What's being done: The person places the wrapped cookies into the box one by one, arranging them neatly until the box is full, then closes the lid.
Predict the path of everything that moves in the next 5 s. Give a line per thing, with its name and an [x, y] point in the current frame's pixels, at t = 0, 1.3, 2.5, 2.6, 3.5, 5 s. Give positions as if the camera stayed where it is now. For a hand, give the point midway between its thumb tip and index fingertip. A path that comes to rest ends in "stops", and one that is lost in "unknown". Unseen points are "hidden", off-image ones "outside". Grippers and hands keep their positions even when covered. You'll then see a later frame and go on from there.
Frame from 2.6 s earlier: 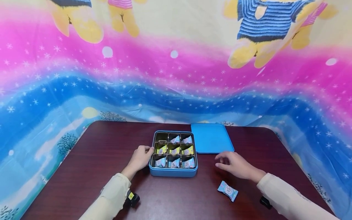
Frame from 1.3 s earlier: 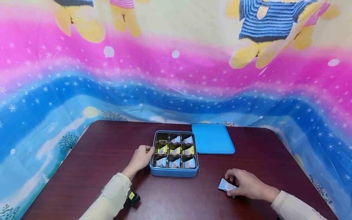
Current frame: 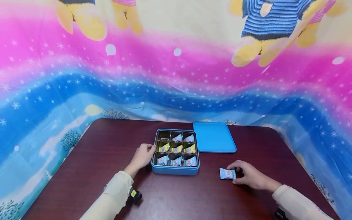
light blue wrapped cookie: [228, 174] [227, 170] [220, 160] [219, 160] [214, 151] [198, 142]
right hand: [231, 176] [231, 171] [225, 162] [224, 162] [218, 153] [202, 144]

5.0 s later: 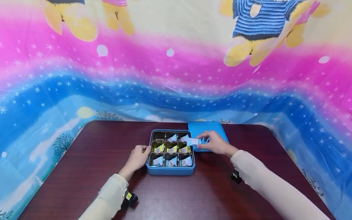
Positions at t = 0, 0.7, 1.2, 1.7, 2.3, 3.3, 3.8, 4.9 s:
light blue wrapped cookie: [193, 142] [186, 139] [182, 137] [177, 136] [172, 134] [167, 136] [162, 137] [161, 138]
right hand: [197, 144] [191, 140] [187, 139] [181, 136] [175, 134] [169, 136] [165, 137] [163, 135]

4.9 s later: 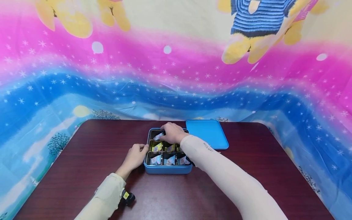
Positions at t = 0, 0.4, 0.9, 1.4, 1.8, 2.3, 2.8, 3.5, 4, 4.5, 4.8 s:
right hand: [161, 134] [163, 134] [167, 133] [172, 131] [176, 129] [183, 129] [190, 128] [206, 131] [213, 131] [218, 132] [222, 133]

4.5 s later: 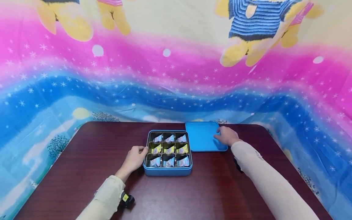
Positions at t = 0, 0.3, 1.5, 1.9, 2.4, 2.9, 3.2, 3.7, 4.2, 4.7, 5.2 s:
blue square tin lid: [206, 137] [206, 137] [207, 136] [209, 136] [213, 134] [215, 134] [216, 135] [217, 134] [215, 135] [207, 136] [199, 137]
left hand: [148, 148] [149, 148] [148, 148] [148, 148] [149, 148] [148, 143] [148, 140] [159, 135] [176, 135] stops
right hand: [217, 134] [221, 135] [229, 139] [232, 138] [235, 138] [237, 140] [238, 140] [238, 141] [235, 140] [228, 140] [220, 140]

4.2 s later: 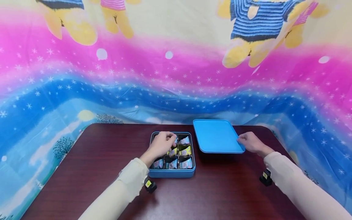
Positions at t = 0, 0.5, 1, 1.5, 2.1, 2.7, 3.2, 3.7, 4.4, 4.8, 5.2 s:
blue square tin lid: [218, 136] [210, 138] [202, 138] [192, 139] [182, 135] [177, 132] [179, 129] [181, 127] [182, 138] [178, 138] [175, 138]
left hand: [178, 136] [182, 138] [179, 139] [173, 137] [161, 135] [156, 133] [158, 130] [159, 131] [158, 137] [155, 135] [153, 133]
right hand: [239, 142] [231, 142] [223, 142] [214, 143] [203, 140] [200, 136] [203, 139] [202, 135] [202, 137] [201, 140] [198, 141]

